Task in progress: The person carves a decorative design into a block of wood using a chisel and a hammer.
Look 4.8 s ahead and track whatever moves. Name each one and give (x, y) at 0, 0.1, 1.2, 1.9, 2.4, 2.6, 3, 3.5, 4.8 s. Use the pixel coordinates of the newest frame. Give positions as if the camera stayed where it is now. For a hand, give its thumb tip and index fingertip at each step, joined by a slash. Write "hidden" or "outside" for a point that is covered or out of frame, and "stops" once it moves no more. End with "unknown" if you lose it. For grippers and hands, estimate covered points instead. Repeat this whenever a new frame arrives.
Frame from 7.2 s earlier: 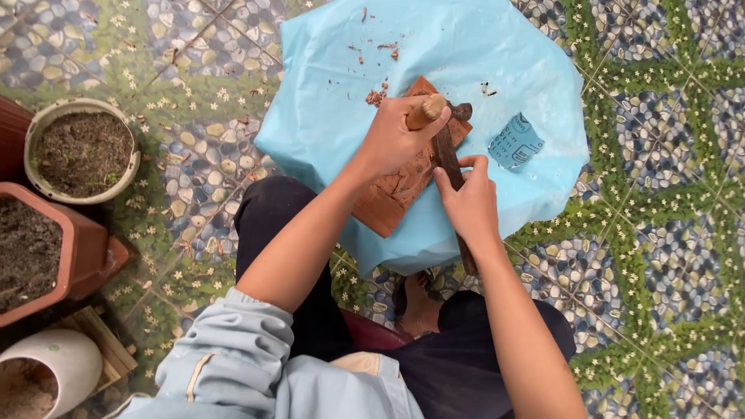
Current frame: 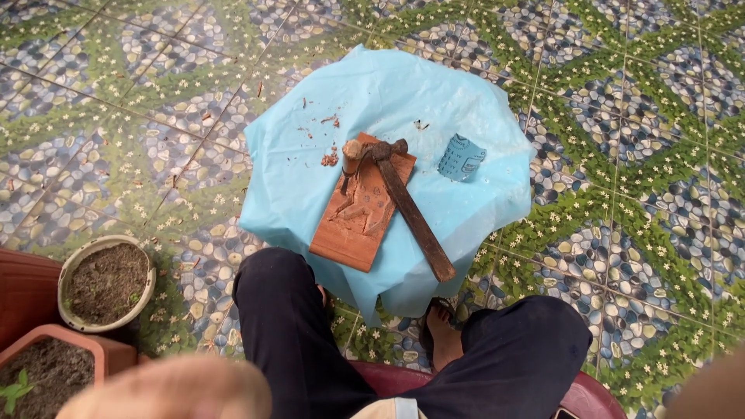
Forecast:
claw hammer with dark wooden handle: (406, 204) (406, 204) (409, 194) (443, 192) (414, 194) (499, 180) (417, 178) (411, 145) (389, 147)
wooden-handled chisel: (349, 166) (349, 166) (354, 161) (357, 158) (354, 154) (351, 158) (354, 157) (350, 164) (311, 214)

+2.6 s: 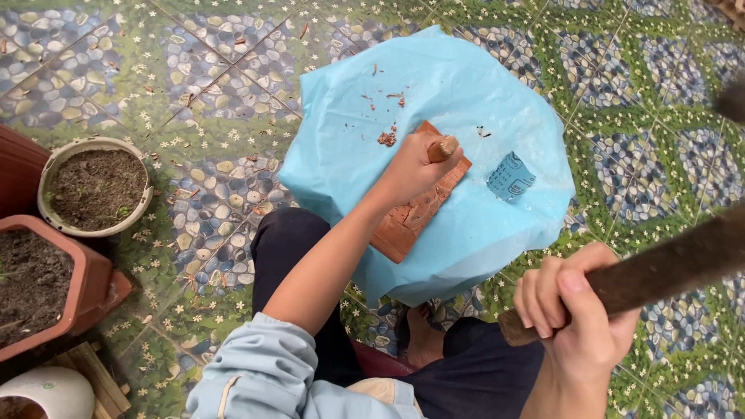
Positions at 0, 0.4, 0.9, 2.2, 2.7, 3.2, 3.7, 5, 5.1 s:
claw hammer with dark wooden handle: (681, 262) (540, 212) (494, 160) (457, 149) (457, 151) (509, 180) (432, 251) (472, 265) (483, 258)
wooden-handled chisel: (434, 154) (435, 153) (430, 160) (373, 197) (363, 180) (380, 175) (393, 172) (414, 175) (417, 165)
left hand: (463, 148)/(426, 158) (457, 159)/(427, 170) (463, 154)/(430, 178) (398, 184)/(377, 212) (389, 152)/(379, 192) (410, 157)/(391, 188) (425, 154)/(389, 174) (442, 173)/(412, 192) (441, 169)/(413, 187)
right hand: (544, 268)/(545, 296) (476, 252)/(479, 278) (461, 176)/(459, 200) (430, 167)/(427, 189) (431, 163)/(429, 192) (460, 218)/(464, 239) (420, 277)/(431, 297) (450, 282)/(455, 312) (455, 282)/(462, 306)

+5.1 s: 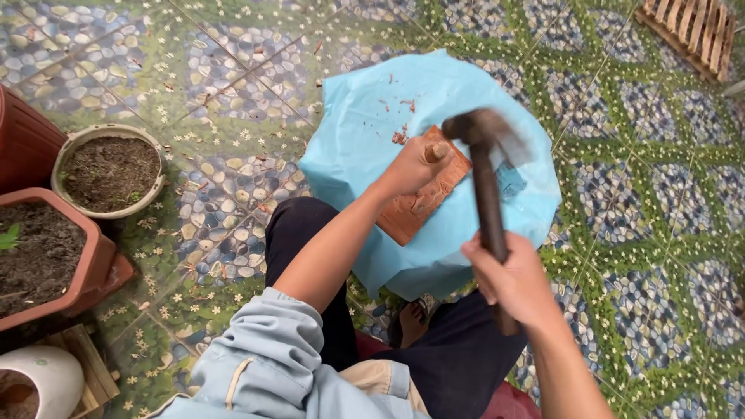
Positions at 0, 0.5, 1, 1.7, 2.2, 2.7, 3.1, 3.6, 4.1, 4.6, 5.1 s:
claw hammer with dark wooden handle: (490, 215) (518, 202) (469, 225) (500, 201) (468, 156) (453, 162) stops
wooden-handled chisel: (430, 155) (424, 151) (426, 157) (423, 157) (422, 156) (402, 177) (392, 186) (383, 187) (385, 206) (384, 142) (376, 166)
left hand: (448, 161)/(424, 175) (446, 154)/(424, 168) (445, 159)/(427, 176) (446, 155)/(422, 168) (446, 152)/(421, 172) (430, 162)/(409, 185) (414, 169)/(395, 194) (401, 172)/(395, 195) (394, 197)/(396, 179) (400, 127)/(404, 132) (399, 180)/(391, 162)
right hand: (464, 243)/(469, 265) (467, 237)/(470, 262) (445, 249)/(455, 269) (464, 224)/(472, 244) (444, 165)/(446, 181) (431, 164)/(432, 184) (426, 157)/(429, 174) stops

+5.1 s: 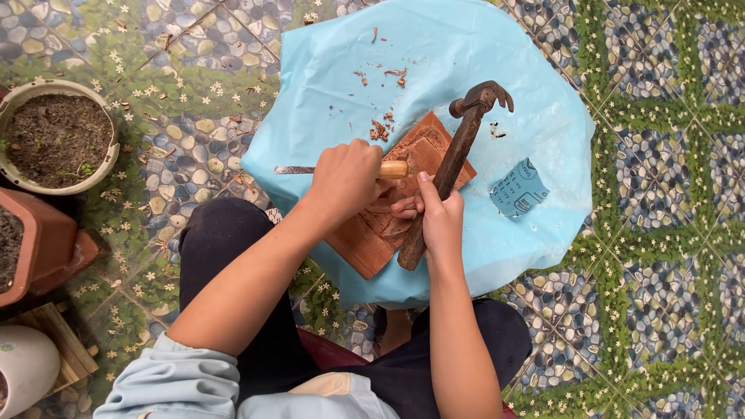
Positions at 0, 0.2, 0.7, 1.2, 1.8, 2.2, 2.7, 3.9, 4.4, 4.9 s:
wooden-handled chisel: (349, 170) (358, 174) (367, 181) (370, 183) (369, 186) (367, 185) (338, 161) (338, 159) (341, 154) (345, 156)
left hand: (378, 190)/(369, 165) (382, 188)/(374, 172) (387, 172)/(397, 147) (393, 175)/(394, 167) (396, 178)/(395, 174) (395, 176)/(394, 174) (366, 167)/(364, 144) (377, 167)/(371, 162) (368, 164)/(369, 159) (373, 173)/(373, 158)
right hand: (421, 172)/(420, 190) (420, 171)/(417, 198) (430, 170)/(431, 201) (431, 169)/(431, 192) (431, 169)/(431, 190) (431, 170)/(430, 191) (431, 170)/(427, 201) (432, 170)/(426, 195) stops

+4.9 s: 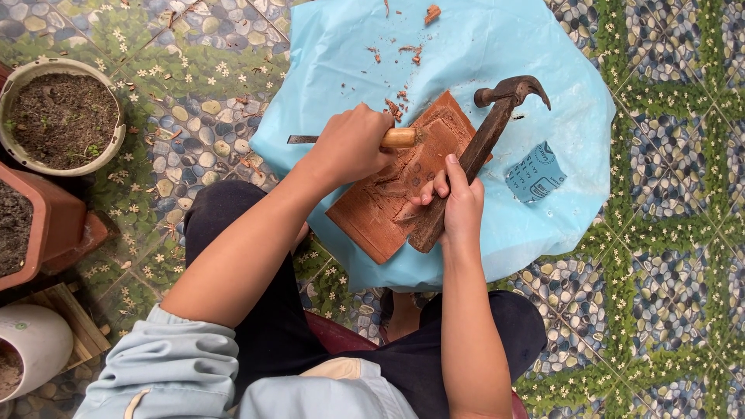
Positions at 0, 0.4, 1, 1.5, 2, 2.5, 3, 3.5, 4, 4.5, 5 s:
claw hammer with dark wooden handle: (471, 161) (472, 160) (469, 161) (472, 162) (588, 193) (597, 224) (595, 228) (592, 225) (606, 230) (598, 232) (582, 230)
wooden-handled chisel: (359, 139) (362, 137) (338, 94) (369, 125) (485, 208) (476, 217) (464, 222) (448, 117) (403, 16) (426, 53) (360, 120)
large reddish wood chip: (432, 14) (432, 14) (432, 14) (432, 14) (432, 14) (432, 14) (432, 14) (432, 14) (451, 35) (482, 69) hidden
left hand: (387, 156)/(387, 141) (385, 149)/(384, 130) (360, 88)/(361, 93) (408, 120)/(402, 111) (525, 218)/(508, 207) (517, 226)/(495, 211) (506, 269)/(478, 226) (499, 111)/(477, 119) (423, 16)/outside (479, 70)/(482, 57) (392, 135)/(382, 132)
right hand: (448, 153)/(445, 181) (449, 153)/(447, 180) (448, 154)/(451, 187) (449, 154)/(450, 191) (558, 195)/(547, 210) (567, 226)/(558, 239) (570, 230)/(559, 241) (567, 226)/(553, 237) (578, 230)/(565, 242) (570, 231)/(558, 244) (559, 227)/(549, 238)

